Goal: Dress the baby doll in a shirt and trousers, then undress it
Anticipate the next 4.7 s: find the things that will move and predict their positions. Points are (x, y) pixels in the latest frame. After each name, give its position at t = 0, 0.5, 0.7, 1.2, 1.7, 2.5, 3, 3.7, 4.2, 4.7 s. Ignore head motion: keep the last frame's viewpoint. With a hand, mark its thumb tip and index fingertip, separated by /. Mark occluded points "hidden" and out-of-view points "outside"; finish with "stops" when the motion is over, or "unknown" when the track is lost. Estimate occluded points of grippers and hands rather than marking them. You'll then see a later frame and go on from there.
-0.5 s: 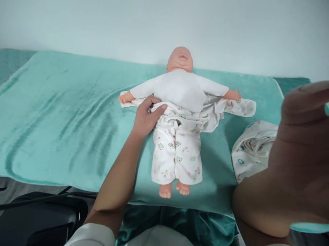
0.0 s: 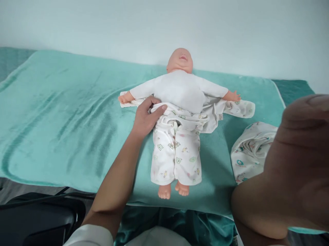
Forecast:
baby doll with white cloth body: (179, 93) (179, 93) (179, 93) (179, 93) (179, 93) (177, 85) (179, 99) stops
white baby trousers with pastel print: (177, 143) (177, 143) (177, 144) (179, 143) (181, 145) (178, 121) (178, 131) (177, 138) (176, 139) (176, 157)
left hand: (167, 106)/(160, 108) (166, 106)/(161, 109) (168, 111)/(163, 110) (166, 115)/(161, 117) (162, 140)/(157, 140) (168, 110)/(162, 107) (168, 132)/(159, 136) (166, 144)/(156, 148) (162, 153)/(153, 158) (160, 199)/(154, 186)

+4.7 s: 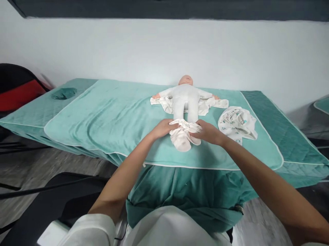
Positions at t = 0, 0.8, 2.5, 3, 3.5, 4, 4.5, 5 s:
baby doll with white cloth body: (186, 96) (186, 96) (186, 96) (186, 96) (184, 96) (180, 88) (142, 82) (132, 89)
white baby trousers with pastel print: (184, 133) (192, 150) (186, 111) (166, 123) (163, 123) stops
left hand: (181, 125)/(176, 129) (175, 135)/(180, 118) (190, 120)/(188, 112) (166, 107)/(162, 100) (182, 94)/(183, 98) (176, 82)/(179, 88) (136, 77)/(140, 84) (124, 87)/(130, 95)
right hand: (190, 134)/(195, 129) (198, 132)/(210, 132) (201, 64)/(197, 77) (183, 103)/(184, 103) (187, 83)/(194, 84) (182, 76)/(186, 79) (145, 69)/(149, 71) (139, 78)/(145, 78)

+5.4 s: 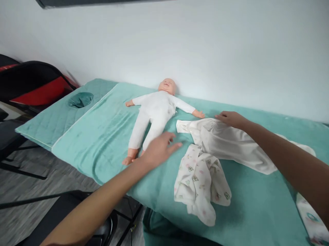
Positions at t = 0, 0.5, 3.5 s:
white baby trousers with pastel print: (200, 183) (222, 177) outside
white baby shirt with pastel print: (229, 142) (255, 180) outside
left hand: (179, 143)/(176, 139) (222, 167)/(228, 163) outside
right hand: (215, 117)/(221, 122) (244, 160)/(232, 158) (240, 219)/(225, 208)

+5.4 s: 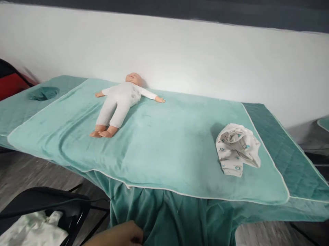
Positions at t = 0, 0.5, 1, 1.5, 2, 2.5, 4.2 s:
white baby shirt with teal print: (235, 152) (235, 152) (217, 145) (201, 138) (186, 131) (189, 133) (186, 129)
white baby trousers with teal print: (237, 139) (237, 139) (221, 132) (205, 126) (190, 119) (176, 122) hidden
left hand: outside (188, 157)/(184, 167) (220, 134)/(217, 131) (193, 121)/(187, 124) (171, 109)/(173, 113) (178, 117)/(173, 119) (180, 118)/(179, 118)

